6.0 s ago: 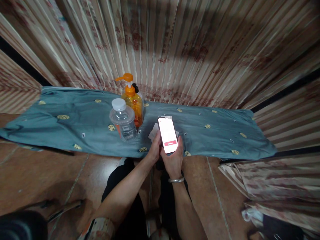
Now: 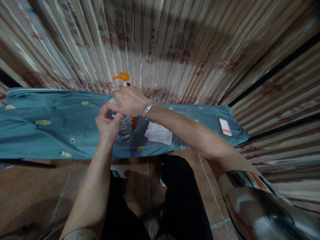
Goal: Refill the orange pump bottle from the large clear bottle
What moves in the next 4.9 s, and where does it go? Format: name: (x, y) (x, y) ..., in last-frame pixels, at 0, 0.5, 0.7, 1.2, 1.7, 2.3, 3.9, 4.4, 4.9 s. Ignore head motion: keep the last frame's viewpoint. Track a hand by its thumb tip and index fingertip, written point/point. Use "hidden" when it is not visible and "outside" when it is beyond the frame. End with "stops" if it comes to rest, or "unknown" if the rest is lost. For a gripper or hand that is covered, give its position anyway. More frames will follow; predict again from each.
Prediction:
white bottle cap: (114, 103) (114, 103) (113, 103) hidden hidden (111, 102) hidden (194, 136) (193, 135)
right hand: (106, 103)/(117, 102) (107, 103)/(112, 103) (100, 100)/(113, 102) (106, 104)/(114, 97) (110, 103)/(111, 96) (112, 107)/(109, 98) unknown

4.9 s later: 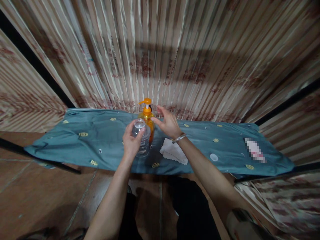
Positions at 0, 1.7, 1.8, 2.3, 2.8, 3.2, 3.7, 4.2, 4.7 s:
orange bottle: (149, 125) (173, 140) (174, 140) (173, 142) stops
orange pump head with tube: (147, 107) (180, 122) (180, 121) (182, 122) (178, 122) stops
right hand: (151, 120)/(153, 108) (173, 129)/(176, 127) (174, 128)/(176, 126) (173, 132)/(177, 125) (172, 131)/(178, 126) (170, 131)/(176, 125) (171, 131)/(175, 127) (174, 129)/(175, 126) (176, 129)/(173, 126)

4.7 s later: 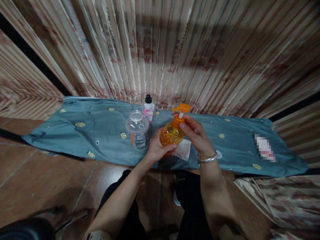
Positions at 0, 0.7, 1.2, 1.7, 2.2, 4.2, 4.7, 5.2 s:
orange pump head with tube: (181, 115) (182, 115) (183, 116) (214, 94) hidden hidden (210, 112) (203, 124)
right hand: (177, 124)/(175, 120) (172, 125)/(179, 119) (171, 124)/(176, 119) (208, 95)/(198, 96) (250, 69)/(247, 60) unknown

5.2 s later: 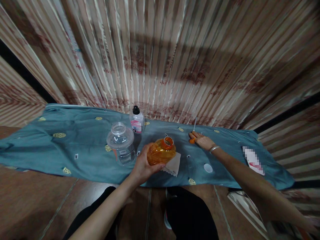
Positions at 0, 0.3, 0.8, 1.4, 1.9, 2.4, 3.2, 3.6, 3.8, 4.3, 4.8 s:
large clear bottle: (122, 143) (122, 143) (122, 143) (122, 143) (122, 143) (128, 140) (132, 142) (143, 142) (147, 146) (152, 148) (157, 148)
orange bottle: (162, 151) (161, 153) (160, 152) (155, 157) (190, 150) (182, 147) (181, 150) (181, 151) (182, 154) stops
left hand: (164, 164)/(156, 145) (165, 165)/(156, 145) (164, 164)/(155, 144) (166, 169)/(152, 141) (120, 157)/(108, 140) (136, 161)/(120, 143) (137, 160)/(128, 149) (144, 169)/(136, 153) (147, 173)/(139, 155) (150, 179)/(144, 153) (133, 156)/(148, 157)
right hand: (197, 138)/(189, 136) (202, 141)/(192, 134) (210, 142)/(212, 128) (148, 172)/(155, 154) (175, 157)/(187, 149) (171, 153)/(184, 149) (171, 157)/(185, 146) (176, 159)/(194, 144) (178, 166)/(200, 149) (136, 166)/(150, 150) (136, 164)/(148, 151)

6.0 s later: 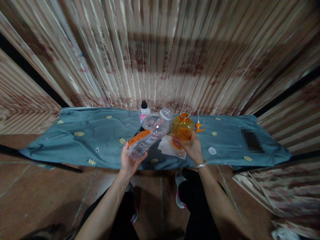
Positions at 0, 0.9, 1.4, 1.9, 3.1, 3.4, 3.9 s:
left hand: (128, 141)/(137, 138) (131, 141)/(136, 139) (130, 140)/(134, 139) (136, 141)/(141, 140) (130, 135)/(129, 134) (132, 136)/(130, 135) (133, 136)/(131, 134)
right hand: (175, 137)/(184, 132) (175, 138)/(187, 131) (173, 142)/(183, 130) (175, 141)/(183, 130) (175, 138)/(182, 124) (174, 138)/(180, 127) (174, 138)/(180, 127)

